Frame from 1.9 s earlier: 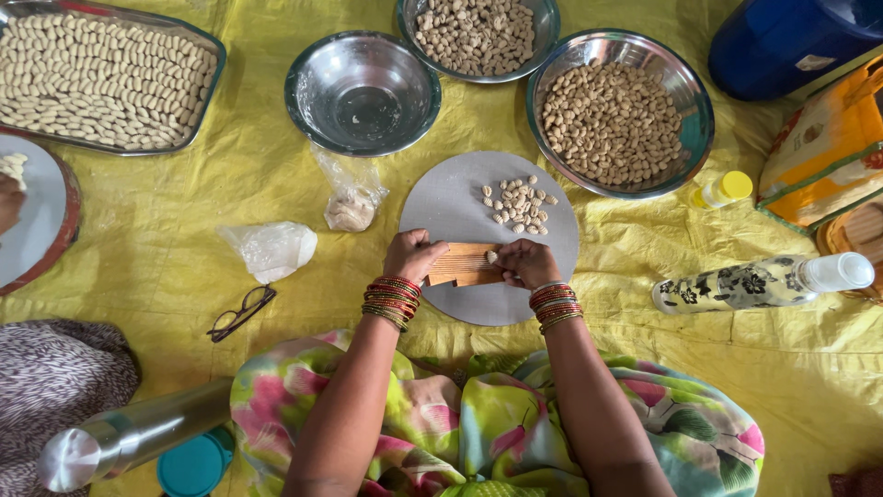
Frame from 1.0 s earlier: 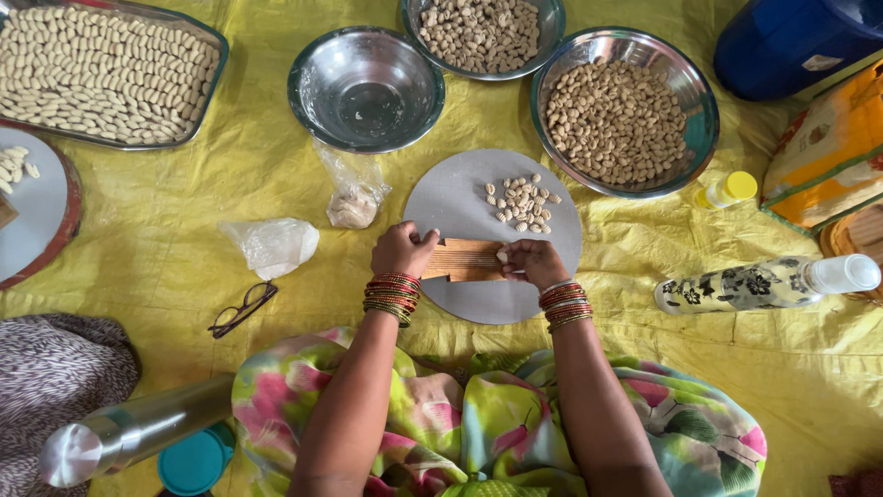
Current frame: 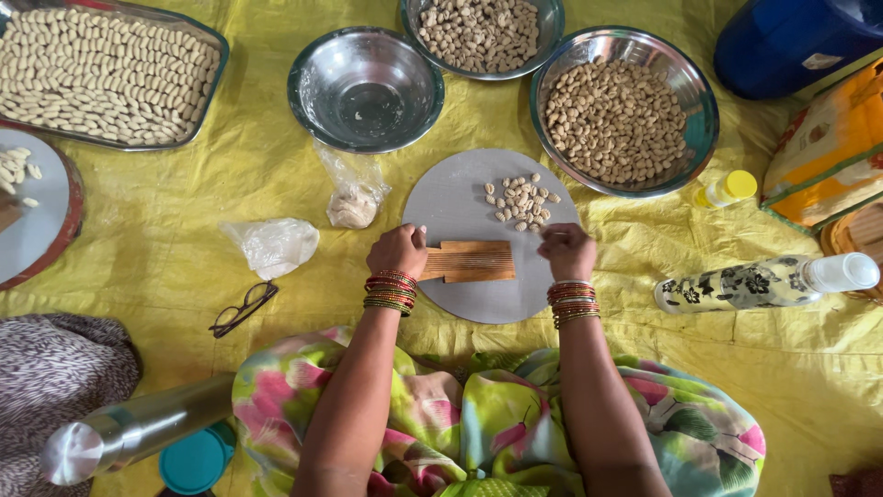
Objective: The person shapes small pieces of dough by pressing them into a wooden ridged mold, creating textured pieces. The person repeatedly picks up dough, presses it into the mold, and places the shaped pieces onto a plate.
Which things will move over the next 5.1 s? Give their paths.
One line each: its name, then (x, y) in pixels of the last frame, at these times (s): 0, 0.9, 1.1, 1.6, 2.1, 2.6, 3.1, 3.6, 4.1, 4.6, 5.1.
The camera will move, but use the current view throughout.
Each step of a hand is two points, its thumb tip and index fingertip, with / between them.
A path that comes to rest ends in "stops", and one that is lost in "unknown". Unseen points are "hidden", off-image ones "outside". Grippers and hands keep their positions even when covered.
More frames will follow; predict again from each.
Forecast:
large white dough ball: hidden (449, 252) (454, 251) (468, 267) (469, 267) (466, 264) (452, 262) (450, 269) hidden hidden hidden
left hand: (422, 228)/(414, 242) (450, 230)/(448, 208) (453, 223)/(459, 212) (480, 245)/(479, 267) (481, 240)/(488, 258) (472, 242)/(475, 254) (457, 259)/(459, 222) (466, 226)/(463, 245) (451, 250)/(437, 243) (425, 253)/(403, 244) (434, 252)/(402, 240)
right hand: (543, 234)/(545, 231) (462, 268)/(460, 243) (458, 261)/(458, 241) (476, 264)/(475, 260) (493, 252)/(482, 244) (526, 232)/(527, 215) (526, 231)/(522, 221) (527, 226)/(523, 223) (533, 222)/(524, 220) (524, 226)/(517, 222) (501, 249)/(493, 242)

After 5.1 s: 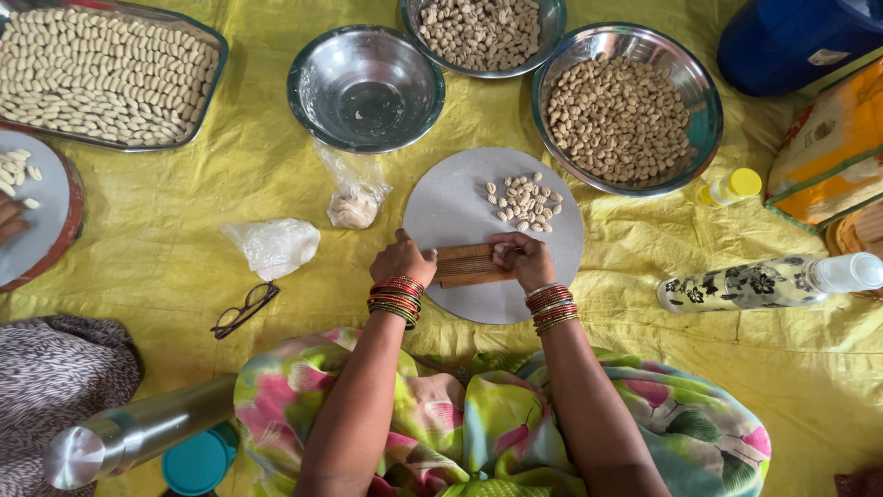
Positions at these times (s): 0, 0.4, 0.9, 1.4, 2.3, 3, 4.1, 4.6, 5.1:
ridged wooden mold: (468, 264) (464, 250) (462, 246) (462, 248) (473, 253) (476, 253) (467, 248) stops
large white dough ball: hidden hidden hidden hidden hidden hidden (449, 248) (461, 262) (465, 270)
small dough piece: (507, 237) (496, 244) (481, 253) (486, 252) (494, 252) (496, 252) hidden hidden hidden
left hand: (433, 253)/(401, 241) (450, 234)/(427, 245) (454, 234)/(428, 247) (452, 237)/(426, 248) (451, 238)/(426, 249) (447, 235)/(419, 246) (453, 229)/(453, 234) (474, 234)/(477, 257) (479, 252)/(480, 272)
right hand: (501, 249)/(493, 242) (527, 234)/(513, 234) (487, 255)/(484, 245) (489, 254)/(490, 248) (504, 254)/(502, 249) (513, 238)/(507, 241) (533, 225)/(516, 218) (471, 262)/(468, 248) (483, 261)/(476, 253)

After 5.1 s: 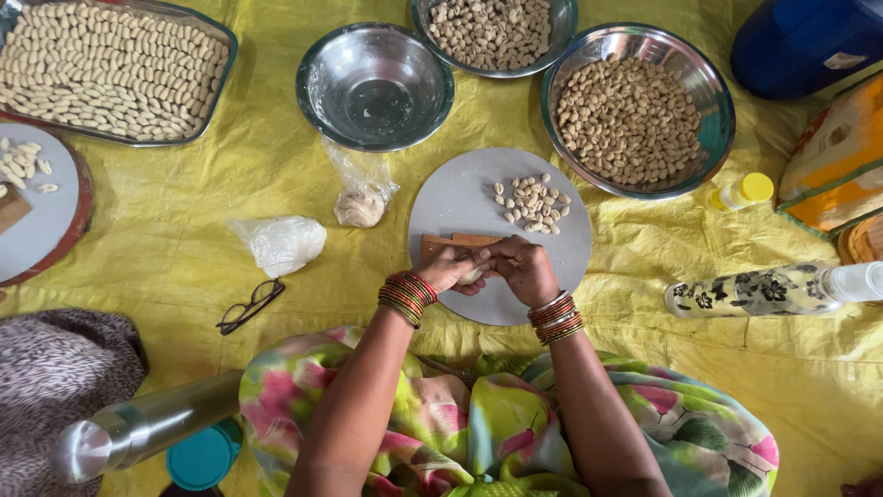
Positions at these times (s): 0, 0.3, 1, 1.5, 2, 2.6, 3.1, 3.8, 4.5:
ridged wooden mold: (461, 243) (461, 243) (461, 243) (461, 243) (461, 243) (461, 243) (488, 254) (483, 253) (470, 244)
large white dough ball: (470, 271) (476, 263) (473, 263) (461, 272) (446, 264) (454, 261) hidden hidden hidden
left hand: (485, 253)/(486, 272) (490, 245)/(487, 264) (486, 247)/(483, 263) (471, 256)/(464, 222) (447, 239)/(453, 245) (467, 256)/(471, 233) (436, 241)/(437, 234) (438, 242)/(423, 231) (447, 225)/(428, 243)
right hand: (489, 261)/(482, 254) (493, 248)/(489, 243) (505, 236)/(503, 230) (531, 227)/(531, 225) (530, 230)/(526, 225) (532, 223)/(523, 226) (528, 230)/(522, 226) (527, 256)/(510, 234) (511, 235)/(508, 233)

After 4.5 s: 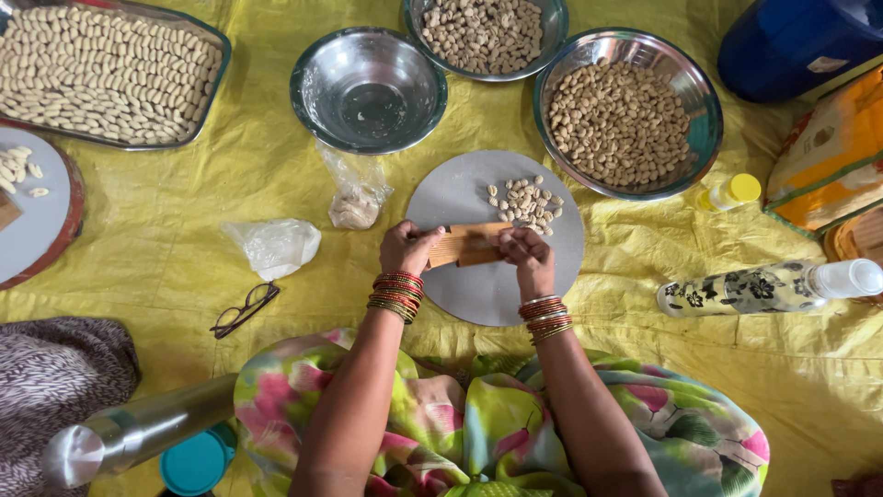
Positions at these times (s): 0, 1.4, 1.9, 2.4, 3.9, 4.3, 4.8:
small dough piece: hidden hidden (476, 253) (476, 254) (495, 253) (499, 253) (510, 259)
left hand: (443, 227)/(424, 244) (450, 236)/(428, 250) (450, 238)/(427, 251) (446, 238)/(423, 251) (447, 236)/(422, 247) (443, 240)/(417, 250) (426, 245)/(405, 249)
right hand: (506, 236)/(503, 235) (502, 242)/(495, 236) (484, 256)/(477, 245) (482, 256)/(481, 249) (504, 256)/(502, 250) (509, 256)/(505, 253) (532, 243)/(515, 250)

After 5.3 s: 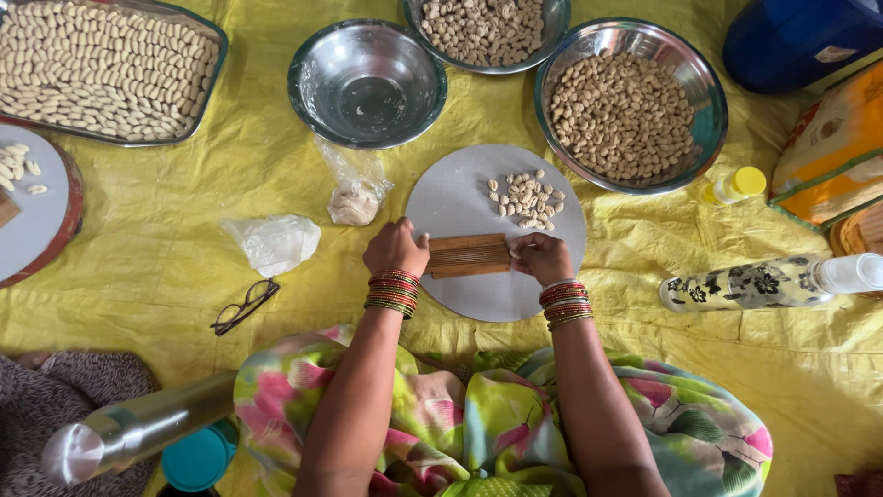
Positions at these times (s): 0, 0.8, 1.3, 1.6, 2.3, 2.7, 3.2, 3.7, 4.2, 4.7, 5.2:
large white dough ball: hidden (448, 262) (465, 270) (467, 266) (461, 271) (460, 261) (465, 257) (473, 246) (467, 259) (447, 222) (452, 246)
small dough piece: (515, 253) (503, 221) stops
left hand: (423, 237)/(407, 234) (441, 215)/(460, 233) (481, 238)/(480, 267) (483, 236)/(487, 260) (471, 255)/(478, 234) (463, 233)/(471, 232) (473, 227)/(478, 238) (476, 230)/(477, 250) (471, 248)/(459, 218) (448, 217)/(454, 217) (456, 232)/(458, 225)
right hand: (518, 247)/(514, 247) (453, 279)/(452, 247) (481, 259)/(474, 254) (492, 250)/(486, 244) (521, 229)/(520, 220) (519, 226)/(519, 217) (514, 228)/(514, 220) (511, 232)/(511, 224) (515, 229)/(512, 228) (515, 230)/(510, 224) (509, 240)/(510, 232)

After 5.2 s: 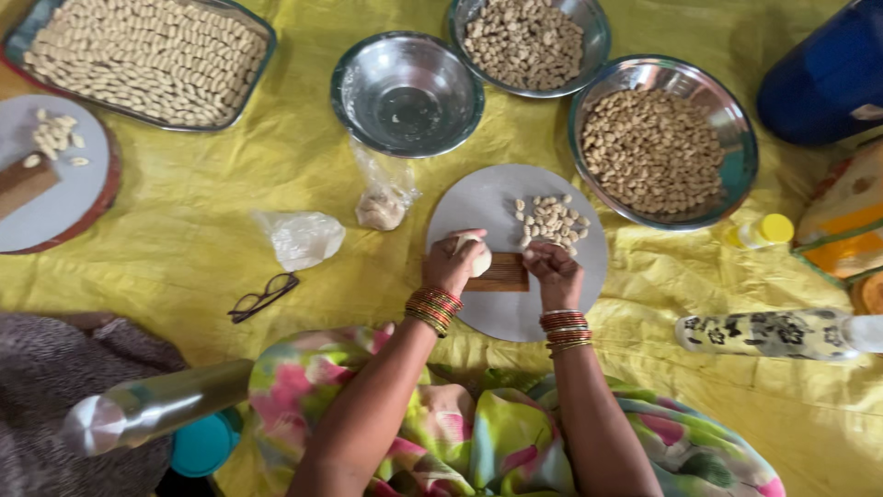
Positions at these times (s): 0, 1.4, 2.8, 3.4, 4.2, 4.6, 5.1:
ridged wooden mold: (497, 273) (497, 273) (485, 257) (481, 258) (483, 259) stops
small dough piece: (528, 253) (526, 254) hidden (499, 259) (504, 260) (507, 260) (512, 263)
left hand: (480, 243)/(482, 237) (486, 249)/(480, 256) (475, 234)/(456, 245) stops
right hand: (531, 256)/(531, 248) (528, 252)/(520, 246) (516, 257)/(512, 252) (505, 261)/(503, 252) (511, 263)/(509, 256) (516, 264)/(512, 256) (521, 265)/(518, 260)

